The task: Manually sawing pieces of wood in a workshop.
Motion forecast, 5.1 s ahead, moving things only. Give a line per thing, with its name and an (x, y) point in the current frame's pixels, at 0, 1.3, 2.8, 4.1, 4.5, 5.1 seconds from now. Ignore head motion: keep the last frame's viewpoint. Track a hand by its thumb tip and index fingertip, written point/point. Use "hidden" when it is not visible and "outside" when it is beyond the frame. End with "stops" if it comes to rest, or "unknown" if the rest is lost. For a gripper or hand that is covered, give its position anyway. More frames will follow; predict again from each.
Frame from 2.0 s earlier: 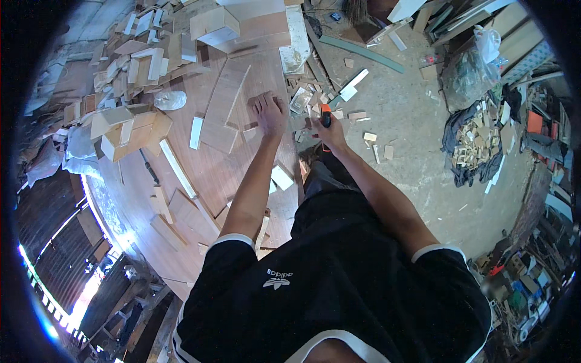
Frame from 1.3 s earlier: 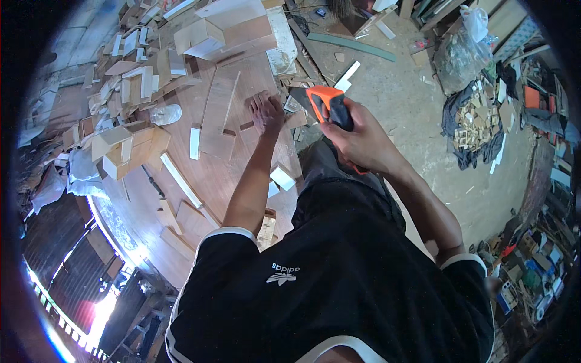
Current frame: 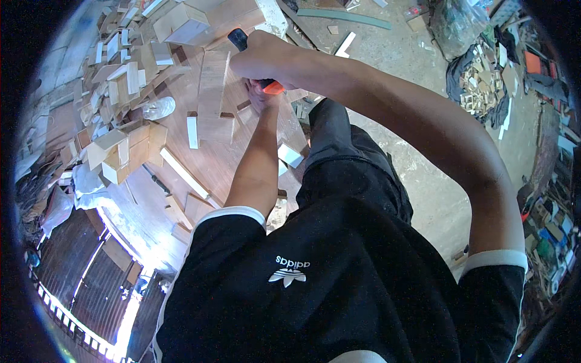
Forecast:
hand saw with orange and black handle: (261, 73) (265, 66) (267, 72) (274, 65) (271, 69) (270, 71)
right hand: (236, 66)/(242, 74) (248, 67)/(253, 74) (247, 72)/(251, 78) (251, 67)/(258, 70) (260, 67)/(260, 69) (252, 72)/(258, 80)

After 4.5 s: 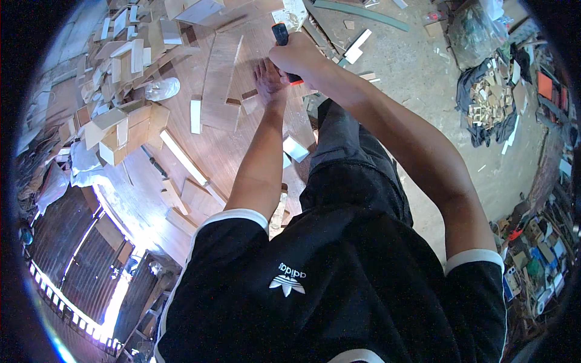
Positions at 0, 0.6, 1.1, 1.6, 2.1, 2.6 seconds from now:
hand saw with orange and black handle: (287, 58) (286, 60) (289, 61) (294, 59) (309, 60) (312, 74)
right hand: (276, 55)/(275, 57) (268, 59)/(273, 67) (276, 59)/(277, 62) (283, 62)/(284, 62) (304, 61)/(309, 59) (311, 91)/(313, 87)

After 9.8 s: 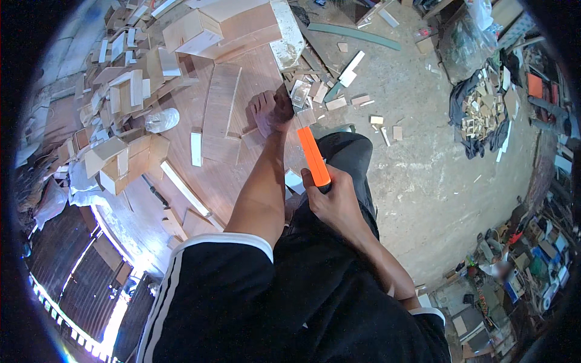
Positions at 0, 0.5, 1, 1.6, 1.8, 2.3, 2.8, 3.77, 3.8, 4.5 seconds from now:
hand saw with orange and black handle: (309, 147) (306, 103) (310, 95) (307, 101) (307, 103) (290, 116) (289, 128) (319, 123) (317, 124) (308, 134)
right hand: (306, 175)/(308, 177) (286, 114)/(300, 127) (299, 93)/(306, 105) (299, 99)/(306, 113) (298, 103)/(304, 117) (285, 137)/(292, 139) (287, 156)/(289, 150) (312, 147)/(315, 152) (312, 148)/(315, 153) (304, 158)/(308, 163)

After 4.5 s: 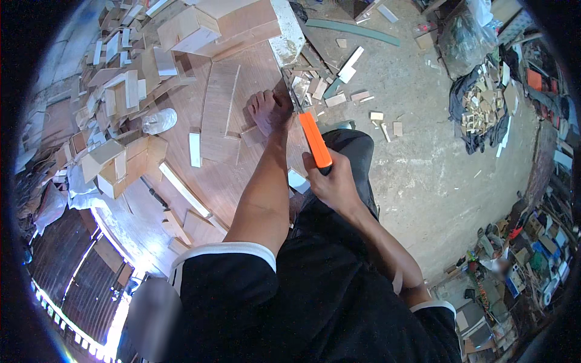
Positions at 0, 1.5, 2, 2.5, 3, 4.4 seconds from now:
hand saw with orange and black handle: (310, 132) (303, 148) (306, 147) (304, 142) (303, 148) (314, 141)
right hand: (307, 157)/(312, 162) (300, 177)/(302, 178) (302, 175)/(304, 178) (300, 170)/(304, 174) (300, 175)/(303, 178) (306, 167)/(310, 175)

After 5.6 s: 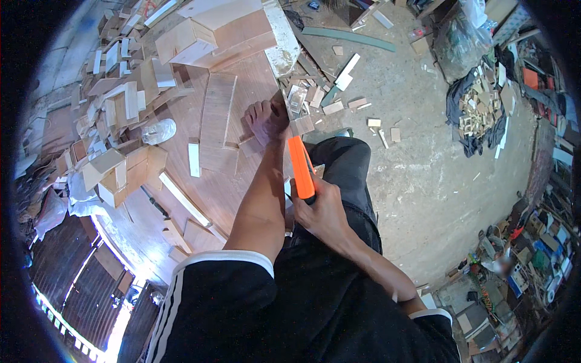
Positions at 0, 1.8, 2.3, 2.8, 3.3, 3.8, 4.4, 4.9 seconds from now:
hand saw with orange and black handle: (299, 158) (298, 150) (300, 145) (307, 126) (300, 105) (263, 109) (286, 100) (314, 129)
small plywood strip: (254, 143) hidden (256, 142) (256, 140) (256, 138) (233, 146) (257, 137) (256, 139)
right hand: (296, 189)/(298, 188) (295, 177)/(300, 179) (299, 176)/(301, 177) (296, 147)/(300, 151) (288, 107)/(295, 115) (261, 74)/(269, 92) (260, 83)/(268, 95) (307, 145)/(311, 132)

